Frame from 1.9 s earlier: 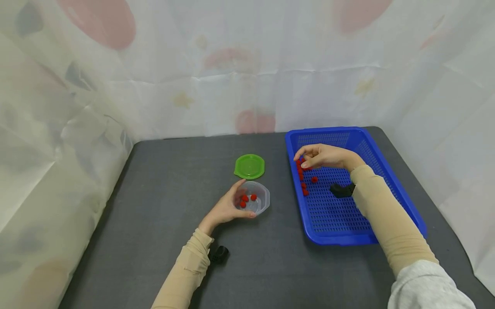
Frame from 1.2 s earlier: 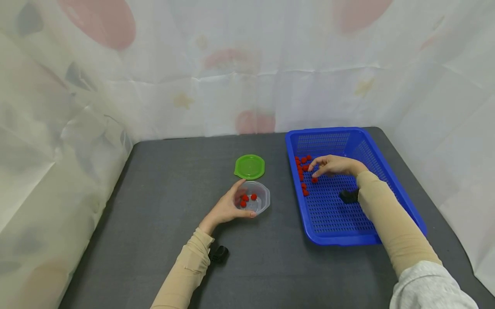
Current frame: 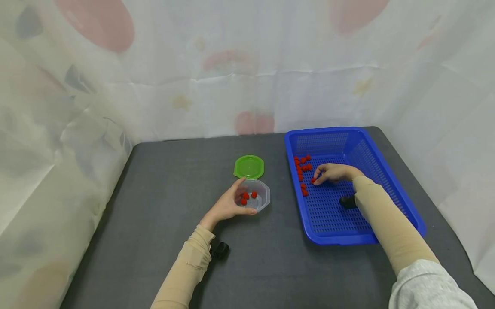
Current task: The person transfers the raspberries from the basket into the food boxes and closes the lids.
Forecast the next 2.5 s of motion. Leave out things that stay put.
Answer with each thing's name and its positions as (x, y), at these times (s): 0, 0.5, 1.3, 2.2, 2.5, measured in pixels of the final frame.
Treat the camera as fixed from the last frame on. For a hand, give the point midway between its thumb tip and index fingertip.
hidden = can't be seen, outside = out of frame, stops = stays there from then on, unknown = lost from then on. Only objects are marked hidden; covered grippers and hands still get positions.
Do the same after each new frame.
red raspberry: (314, 181) (314, 181) (316, 170) (304, 163) (296, 161)
right hand: (311, 183) (311, 181) (311, 171) (299, 163) (291, 161)

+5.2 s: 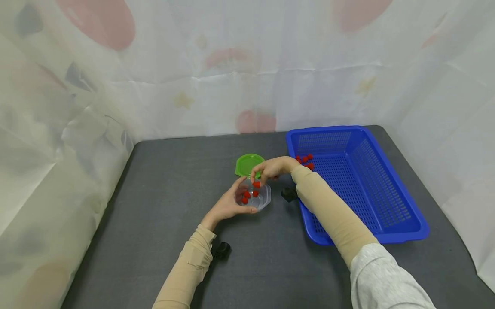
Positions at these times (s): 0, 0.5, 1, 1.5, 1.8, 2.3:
red raspberry: (256, 185) (258, 187) (259, 188) (260, 202) stops

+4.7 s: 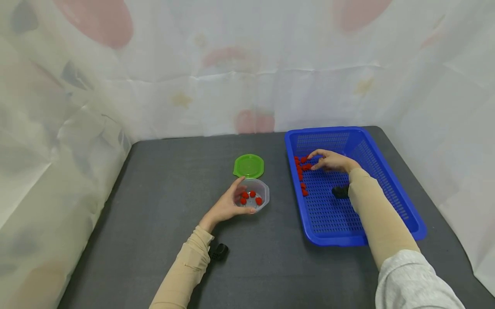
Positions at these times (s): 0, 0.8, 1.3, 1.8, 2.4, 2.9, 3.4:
red raspberry: (309, 167) (309, 167) (310, 168) (311, 168) (311, 161) (306, 157) (295, 153)
right hand: (305, 165) (305, 169) (305, 170) (305, 171) (305, 165) (300, 160) (290, 156)

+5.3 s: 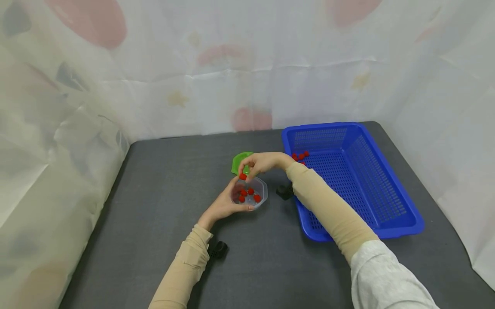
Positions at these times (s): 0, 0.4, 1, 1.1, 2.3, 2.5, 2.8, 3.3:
red raspberry: (243, 177) (245, 182) (250, 185) (250, 185) (257, 194) stops
right hand: (237, 179) (240, 185) (244, 187) (244, 187) (242, 185) (243, 183) (244, 176) (262, 162)

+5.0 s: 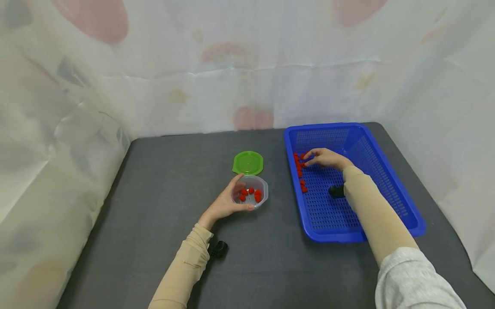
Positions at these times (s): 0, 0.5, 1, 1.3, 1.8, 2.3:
red raspberry: (303, 165) (303, 165) (304, 165) (305, 163) (303, 156) (292, 145)
right hand: (300, 163) (300, 166) (300, 166) (301, 164) (299, 156) (287, 145)

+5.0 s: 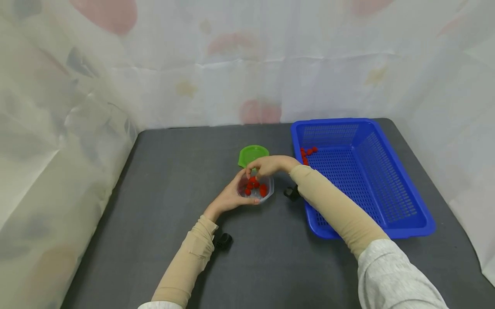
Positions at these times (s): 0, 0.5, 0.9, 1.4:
right hand: (247, 179) (246, 180) (244, 179) (251, 161)

